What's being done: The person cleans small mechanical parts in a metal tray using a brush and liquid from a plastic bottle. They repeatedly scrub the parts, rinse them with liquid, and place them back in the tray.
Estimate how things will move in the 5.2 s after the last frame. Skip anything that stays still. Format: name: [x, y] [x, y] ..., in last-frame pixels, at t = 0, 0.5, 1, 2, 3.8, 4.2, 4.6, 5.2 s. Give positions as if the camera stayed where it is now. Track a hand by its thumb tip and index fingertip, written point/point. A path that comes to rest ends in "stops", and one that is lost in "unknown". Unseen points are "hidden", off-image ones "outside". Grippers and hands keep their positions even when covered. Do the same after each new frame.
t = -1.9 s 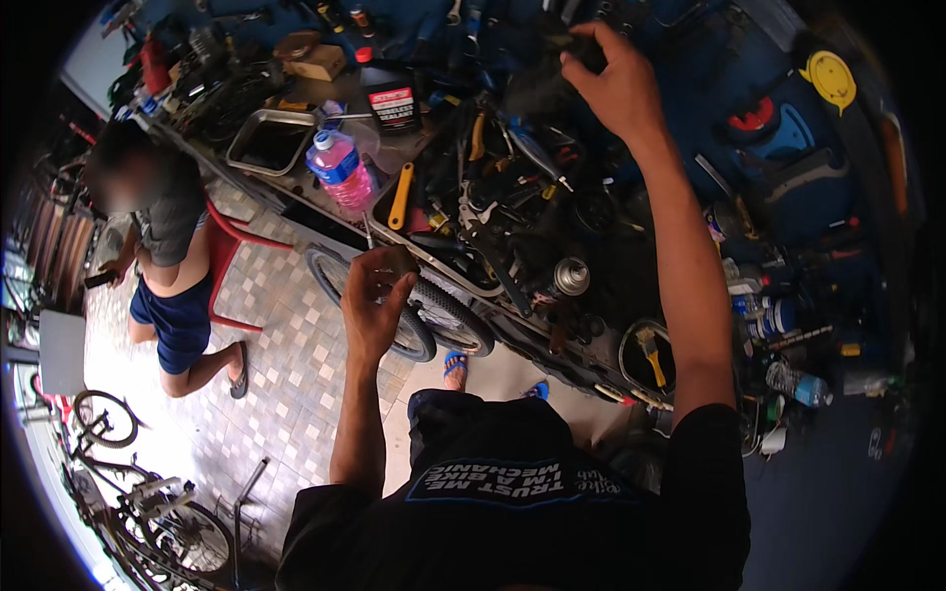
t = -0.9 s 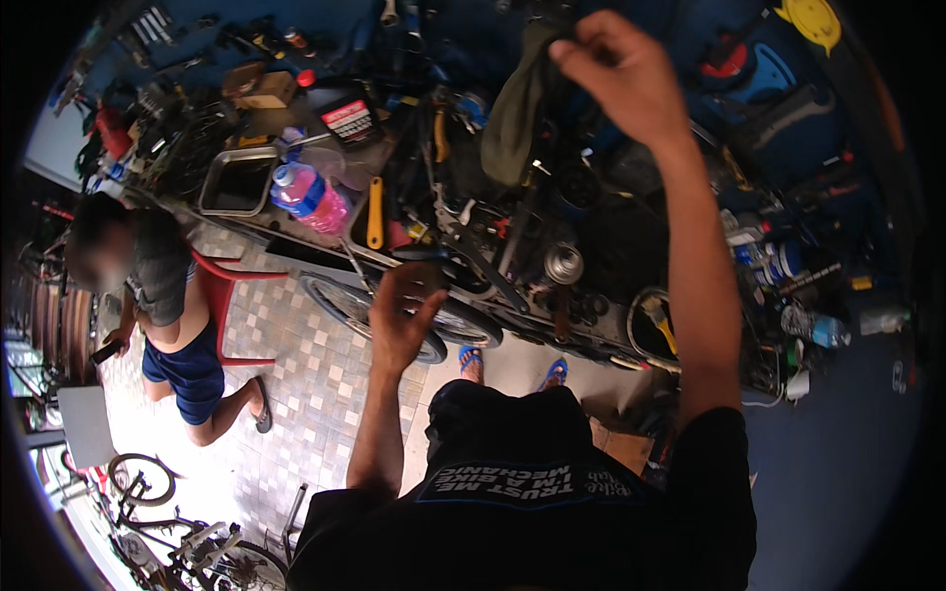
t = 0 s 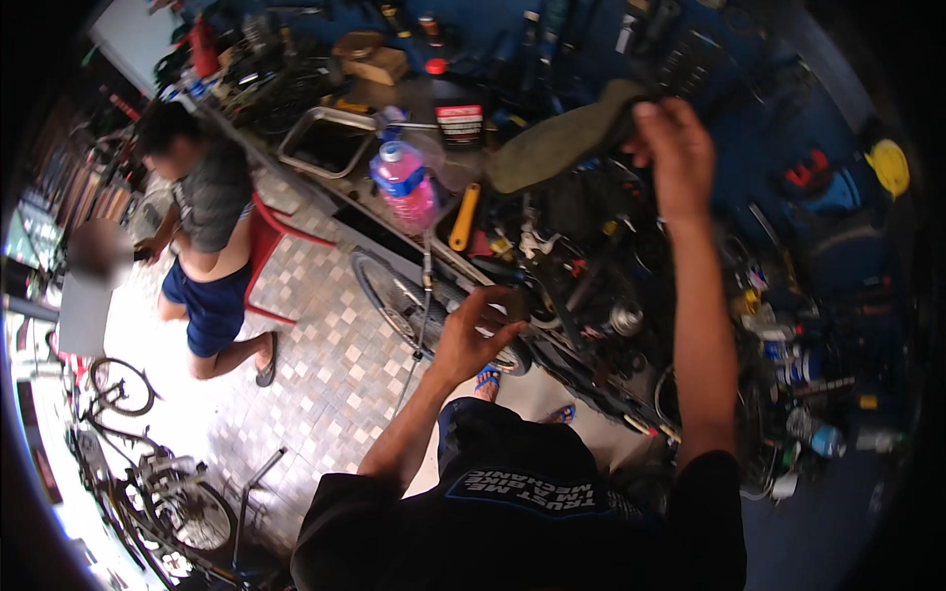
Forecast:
olive green rag: [569, 136] [594, 220] [610, 235] stops
small dark cylindrical freehub body: [510, 306] [556, 322] [649, 411] [716, 388] [658, 384] [638, 427] [672, 397] [676, 396]
flat metal blade: hidden hidden hidden hidden [687, 414] [666, 407] [682, 406] [755, 438]
left hand: [522, 327]/[506, 291] [550, 341]/[553, 301] [636, 425]/[661, 392] [732, 381]/[727, 373] [673, 381]/[665, 379] [647, 424]/[642, 423] [683, 400]/[680, 394] [674, 411]/[689, 380]
right hand: [635, 106]/[637, 110] [632, 255]/[646, 252] [700, 392]/[707, 388] [745, 410]/[749, 400] [691, 436]/[697, 428] [655, 448]/[642, 452] [674, 436]/[671, 436] [761, 441]/[766, 438]

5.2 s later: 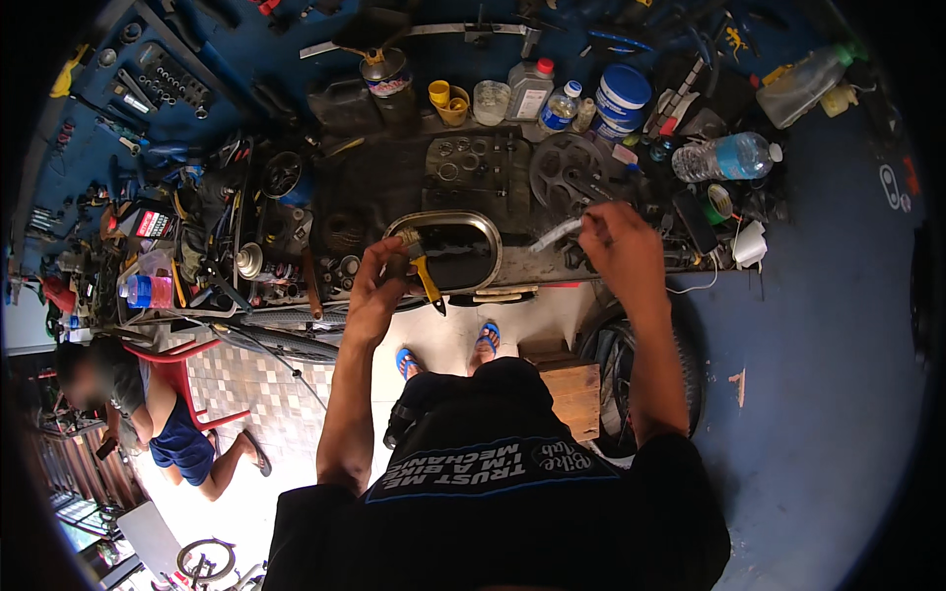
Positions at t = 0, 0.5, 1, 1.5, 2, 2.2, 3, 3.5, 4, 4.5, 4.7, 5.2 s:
small dark cylindrical freehub body: [393, 269] [448, 257] [479, 234] [498, 232] [509, 230] [513, 231] [519, 226] [517, 222] [520, 240] [527, 234] [525, 231] [536, 231]
flat metal blade: [559, 233] [551, 257] [558, 256] [499, 249] [528, 230] [559, 224] [592, 232] [603, 237] [565, 232] [546, 237] [530, 241] [573, 231]
left hand: [405, 285]/[401, 241] [457, 280]/[444, 236] [487, 255]/[491, 218] [503, 254]/[506, 215] [505, 250]/[508, 213] [513, 252]/[514, 212] [521, 254]/[520, 211] [518, 245]/[519, 208] [519, 260]/[524, 224] [527, 262]/[533, 221] [526, 254]/[531, 212] [534, 252]/[540, 213]
right hand: [582, 228]/[590, 220] [552, 254]/[562, 237] [545, 248]/[550, 237] [545, 248]/[534, 231] [560, 247]/[550, 223] [571, 241]/[563, 221] [594, 241]/[599, 228] [598, 251]/[604, 239] [576, 255]/[569, 227] [572, 253]/[566, 231] [574, 251]/[567, 229] [591, 244]/[591, 226]

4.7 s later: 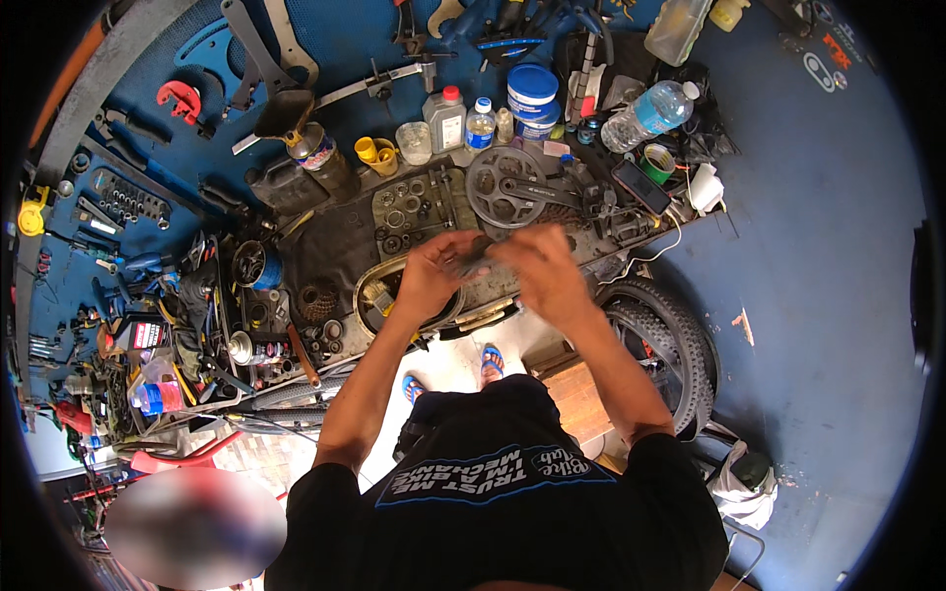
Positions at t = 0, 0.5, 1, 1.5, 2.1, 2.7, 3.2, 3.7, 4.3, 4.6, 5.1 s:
small dark cylindrical freehub body: [475, 253] [486, 250] [496, 254] [490, 255] [485, 264] [486, 262] [484, 251] [483, 263] [481, 255] [484, 262] [462, 261]
flat metal blade: [477, 262] [515, 239] [568, 237] [562, 242] [519, 237] [518, 236] [526, 240] [546, 245] [555, 250] [545, 244] [572, 258]
left hand: [482, 273]/[475, 234] [490, 270]/[485, 232] [497, 278]/[490, 231] [496, 277]/[489, 231] [491, 287]/[482, 257] [494, 282]/[484, 248] [491, 273]/[485, 236] [489, 287]/[485, 238] [489, 279]/[481, 243] [493, 260]/[495, 247] [465, 270]/[463, 238]
right hand: [523, 257]/[507, 239] [538, 244]/[530, 228] [576, 249]/[578, 235] [567, 258]/[570, 244] [541, 254]/[523, 232] [540, 251]/[525, 231] [537, 250]/[532, 234] [561, 257]/[557, 241] [567, 263]/[565, 248] [559, 259]/[560, 244] [579, 274]/[581, 260]

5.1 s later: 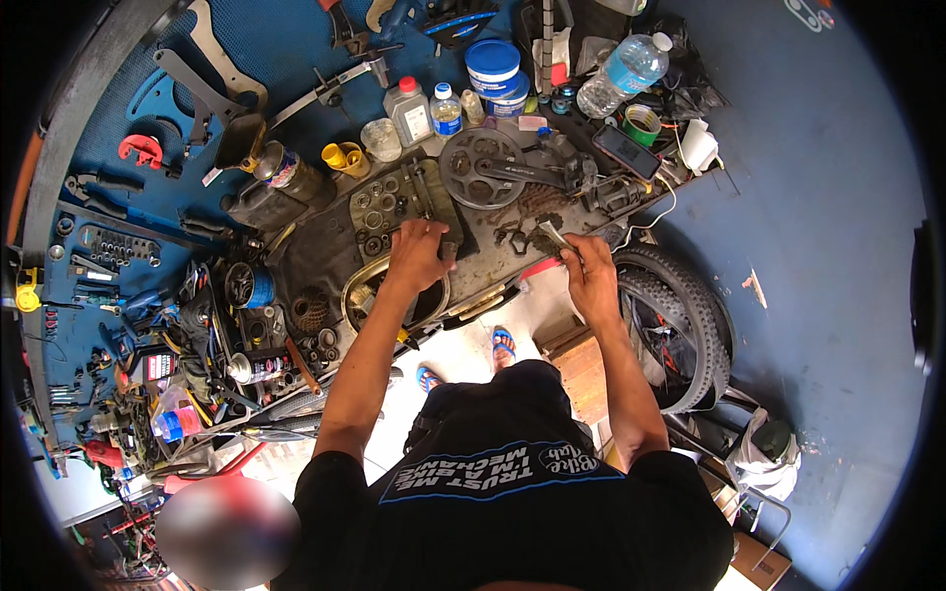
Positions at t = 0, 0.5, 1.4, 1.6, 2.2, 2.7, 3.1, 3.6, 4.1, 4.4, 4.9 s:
small dark cylindrical freehub body: [445, 251] [409, 240] [362, 293] [369, 292] [392, 289] [389, 296] [384, 297] [385, 297] [383, 299] [390, 296] [392, 296]
flat metal blade: [556, 236] [513, 215] hidden hidden hidden hidden hidden hidden hidden hidden hidden
yellow-handled brush: [381, 318] [381, 318] [372, 281] [391, 289] [406, 293] [420, 296] [433, 289] [443, 277] [435, 285] [417, 286] [416, 289]
left hand: [449, 260]/[443, 228] [415, 256]/[399, 227] [369, 310]/[350, 281] [377, 309]/[358, 281] [401, 305]/[381, 279] [404, 309]/[386, 284] [401, 308]/[382, 281] [403, 307]/[382, 281] [406, 308]/[381, 283] [410, 308]/[386, 285] [415, 311]/[392, 293]
right hand: [565, 252]/[566, 237] [530, 223]/[523, 208] [411, 277]/[409, 262] [426, 280]/[425, 264] [402, 283]/[412, 281] [419, 285]/[429, 289] [426, 284]/[436, 288] [433, 281]/[450, 277] [425, 283]/[439, 275] [399, 285]/[411, 284] [398, 283]/[414, 288]

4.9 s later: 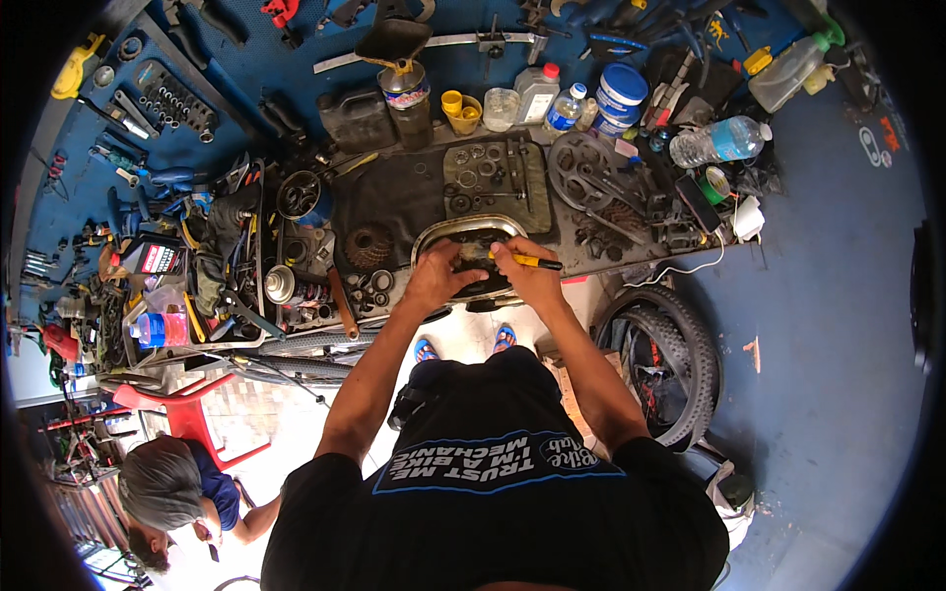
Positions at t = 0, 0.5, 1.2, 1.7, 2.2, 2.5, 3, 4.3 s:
left hand: [486, 281]/[464, 257] [474, 274]/[464, 243] [477, 279]/[468, 247] [481, 276]/[475, 244] [481, 273]/[468, 240] stops
right hand: [491, 248]/[500, 258] [510, 256]/[521, 257] [498, 253]/[507, 260] [511, 253]/[518, 259] [494, 255]/[503, 257] [500, 251]/[507, 251] [510, 254]/[520, 253] [498, 254]/[507, 256]

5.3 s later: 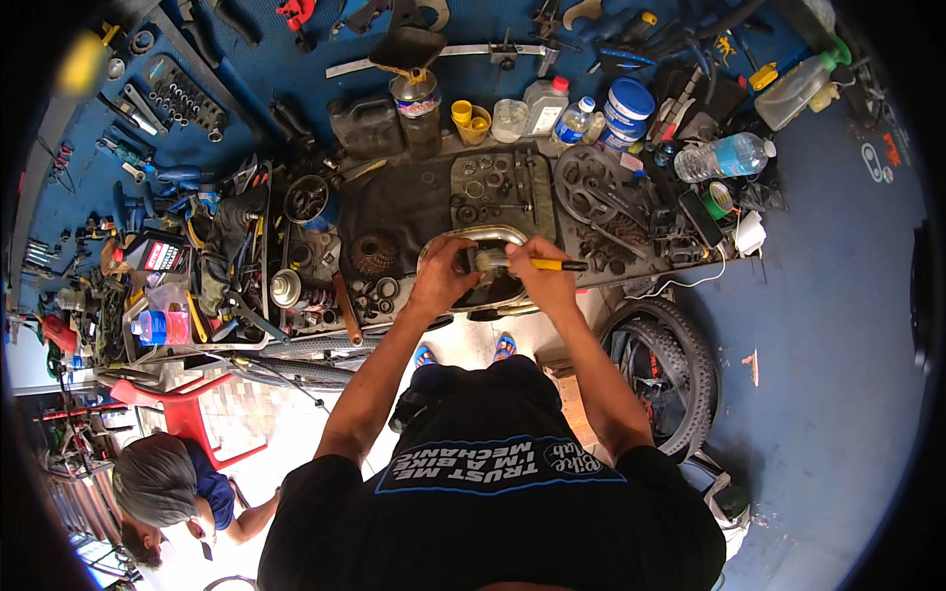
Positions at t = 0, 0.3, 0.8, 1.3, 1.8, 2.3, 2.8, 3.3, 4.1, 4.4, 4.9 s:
yellow-handled brush: [532, 263] [522, 260] [538, 258] [537, 258] [536, 258] [510, 277] [535, 255] [508, 266] [523, 277] [527, 277] [510, 275]
right hand: [504, 254]/[516, 263] [499, 242]/[514, 255] [515, 247]/[530, 257] [515, 250]/[516, 261] [517, 255]/[523, 257] [493, 278]/[498, 263] [528, 240]/[523, 250] [491, 264]/[497, 253] [512, 279]/[520, 271] [513, 280]/[522, 272] [493, 277]/[495, 265]

